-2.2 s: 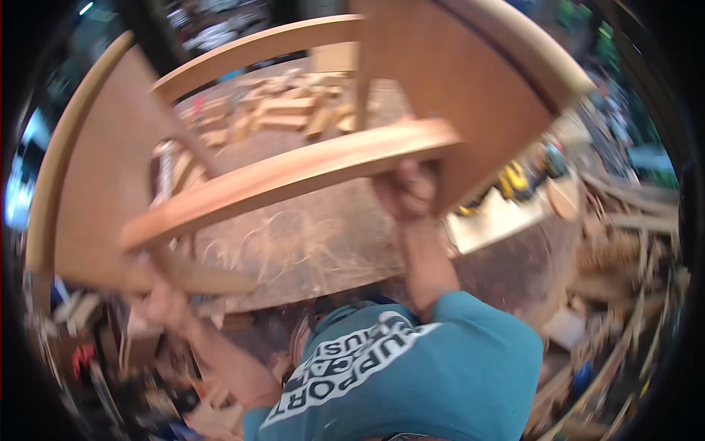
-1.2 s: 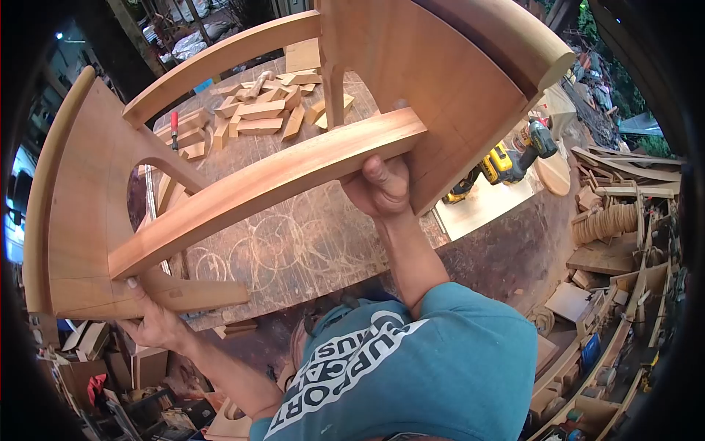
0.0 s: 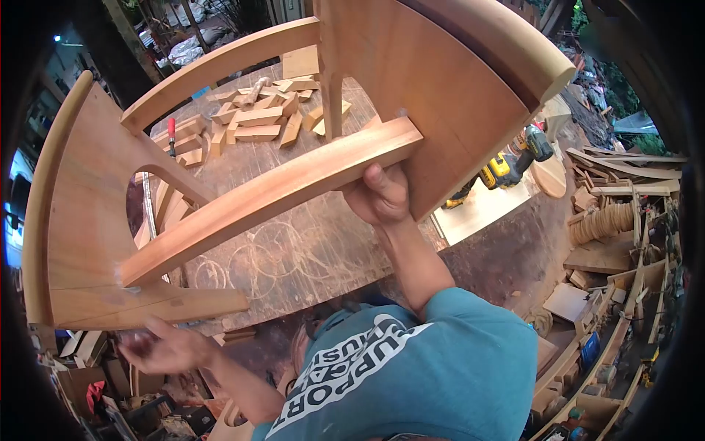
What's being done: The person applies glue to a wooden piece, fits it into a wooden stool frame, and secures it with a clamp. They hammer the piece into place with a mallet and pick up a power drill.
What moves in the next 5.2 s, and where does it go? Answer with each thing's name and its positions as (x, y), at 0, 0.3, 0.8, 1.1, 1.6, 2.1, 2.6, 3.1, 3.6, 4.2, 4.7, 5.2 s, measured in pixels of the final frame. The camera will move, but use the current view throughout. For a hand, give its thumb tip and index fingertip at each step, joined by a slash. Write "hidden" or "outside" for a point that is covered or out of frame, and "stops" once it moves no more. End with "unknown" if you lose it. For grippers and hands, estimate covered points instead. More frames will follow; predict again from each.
curved wooden rail: (270, 193) (260, 193) (252, 191) (253, 189) (262, 190) (266, 183) (268, 186) (265, 187) (266, 187) (266, 185) (262, 185) (260, 186)
left hand: (141, 323)/(123, 335) (164, 278)/(161, 253) (149, 274)/(156, 252) (148, 273)/(158, 252) (155, 275)/(150, 255) (142, 276)/(148, 243) (144, 276)/(149, 244) (141, 277)/(149, 242) (145, 279)/(149, 244) (146, 281)/(149, 250) (359, 180)/(342, 151) (413, 159)/(394, 128)
right hand: (378, 166)/(367, 124) (390, 168)/(359, 130) (385, 169)/(367, 123) (387, 166)/(365, 126) (388, 168)/(368, 127) (379, 163)/(354, 122) (379, 166)/(356, 120) (382, 167)/(363, 120) (395, 161)/(364, 118) (378, 247)/(368, 195) (417, 192)/(446, 153) (409, 185)/(420, 161)

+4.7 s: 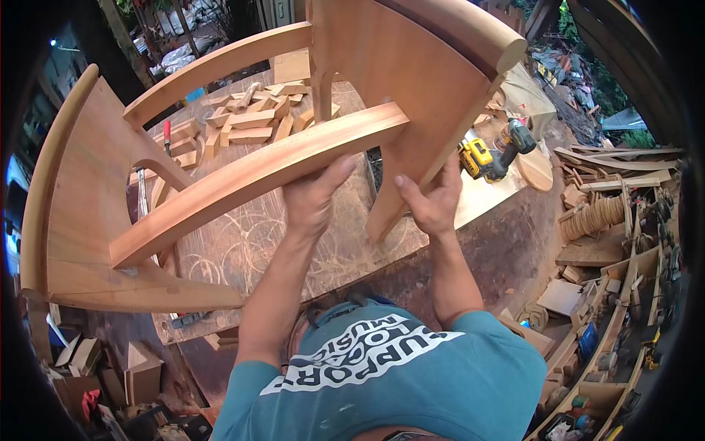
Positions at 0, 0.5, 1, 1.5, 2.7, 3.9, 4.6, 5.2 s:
curved wooden rail: (257, 174) (255, 174) (257, 172) (258, 172) (241, 170) stops
metal bar clamp with red handle: (143, 201) (143, 201) (143, 201) (143, 201) (143, 201) (164, 286) hidden hidden
left hand: (349, 160)/(333, 136) (398, 140)/(380, 114) (402, 142)/(380, 112) (400, 140)/(377, 112) (330, 253)/(331, 259) (155, 271)/(159, 282) (107, 393)/(114, 392) outside
right hand: (403, 172)/(428, 136) (396, 168)/(406, 146) (397, 170)/(406, 145) (398, 171)/(408, 143) (421, 195)/(435, 165) (419, 311)/(431, 303) (403, 287)/(410, 278) (583, 262)/(557, 242)

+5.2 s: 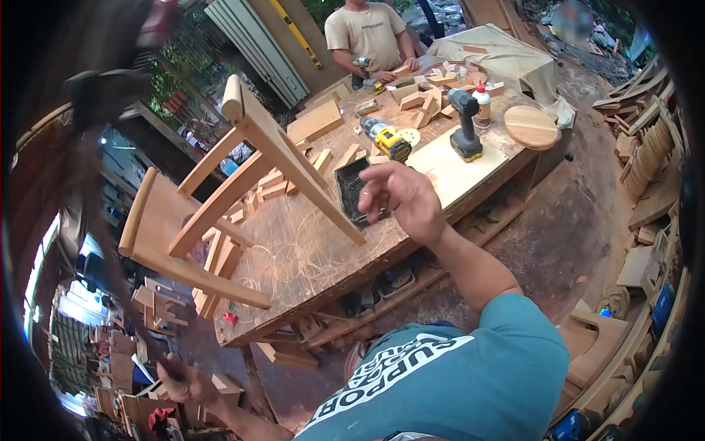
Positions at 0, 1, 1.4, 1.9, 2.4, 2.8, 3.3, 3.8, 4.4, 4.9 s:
metal bar clamp with red handle: (105, 243) (286, 284) (285, 255) (274, 238) (254, 237) (281, 223) (286, 222) (285, 220) (281, 208) (286, 214)
left hand: (170, 357)/(162, 354) (234, 333)/(196, 324) (186, 308)/(184, 310) (177, 287)/(176, 291) (182, 280)/(176, 282) (187, 270)/(177, 284) (190, 265)/(180, 278) (189, 268)/(180, 280) (189, 269)/(181, 280) (189, 275)/(179, 286)
right hand: (398, 179)/(362, 175) (399, 212)/(361, 187) (353, 196)/(330, 190) (351, 168)/(318, 172) (337, 160)/(318, 166) (326, 168)/(312, 169) (322, 172)/(311, 170) (330, 186)/(320, 172) (364, 104)/(363, 88) (347, 101)/(348, 110)

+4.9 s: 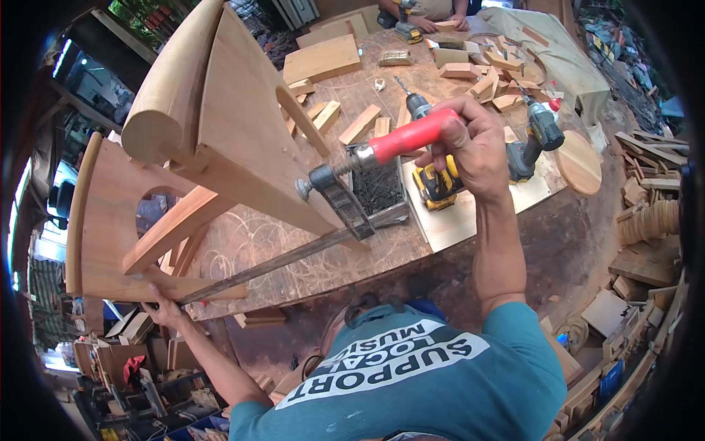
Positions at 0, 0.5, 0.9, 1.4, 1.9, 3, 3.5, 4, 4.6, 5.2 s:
metal bar clamp with red handle: (284, 260) (288, 259) (284, 261) (275, 265) (281, 261) (285, 260) (289, 256) (298, 247) (276, 244) (276, 244)
left hand: (152, 285)/(143, 291) (152, 285)/(142, 291) (151, 282)/(143, 292) (152, 283)/(144, 291) (151, 281)/(145, 293) (154, 280)/(146, 297) (155, 280)/(145, 294) (155, 285)/(144, 298) (207, 315)/(203, 307) (238, 373)/(235, 370)
right hand: (450, 121)/(431, 120) (406, 164)/(399, 128) (396, 172)/(393, 128) (382, 165)/(388, 146) (404, 155)/(391, 142) (395, 138)/(371, 126) (397, 130)/(375, 120) (455, 153)/(455, 102) (542, 218)/(546, 208) (485, 281)/(488, 259)

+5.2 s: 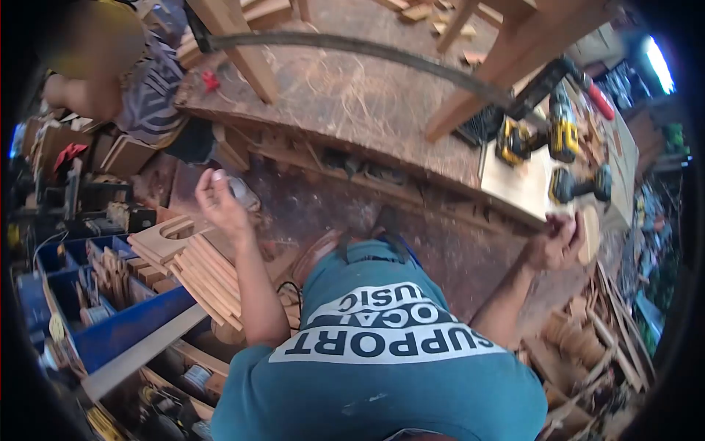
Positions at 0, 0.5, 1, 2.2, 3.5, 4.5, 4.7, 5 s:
black rubber mallet: hidden hidden hidden hidden (373, 193) (490, 300) (518, 170) (537, 75)
left hand: (218, 174)/(212, 170) (226, 211)/(216, 206) (319, 219)/(313, 212) (337, 122)/(342, 105) (336, 123)/(341, 107) (494, 21)/(488, 4) (509, 12)/(508, 7) (504, 10)/(507, 9)
right hand: (572, 223)/(577, 211) (505, 247)/(513, 235) (460, 269)/(463, 260) (327, 158)/(328, 161) (365, 226)/(372, 224) (454, 262)/(468, 256) (471, 176)/(489, 158) (499, 91)/(510, 81)

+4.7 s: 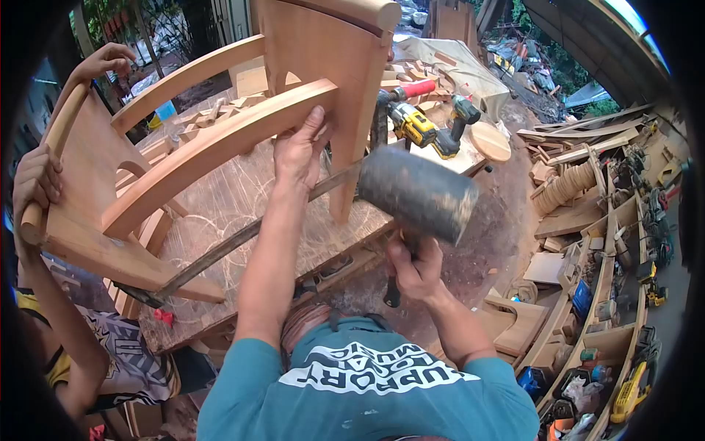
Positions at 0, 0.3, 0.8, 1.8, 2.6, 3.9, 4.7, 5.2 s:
curved wooden rail: (211, 148) (213, 152) (211, 156) (209, 159) (206, 158) (206, 149) (222, 137) (249, 129)
black rubber mallet: (414, 209) (374, 144) (366, 133) (365, 126) (356, 87) (375, 48) (440, 252) (451, 278)
left hand: (320, 110)/(314, 100) (316, 111)/(315, 102) (267, 105)/(292, 96) (273, 105)/(283, 93) (273, 105)/(285, 95) (269, 101)/(284, 92) (273, 104)/(279, 97) (295, 144)/(290, 131)
right hand: (396, 242)/(394, 221) (364, 181)/(362, 163) (351, 164)/(355, 155) (352, 160)/(360, 156) (354, 127)/(370, 118) (369, 99)/(378, 86) (430, 265)/(431, 256) (463, 295)/(462, 284)

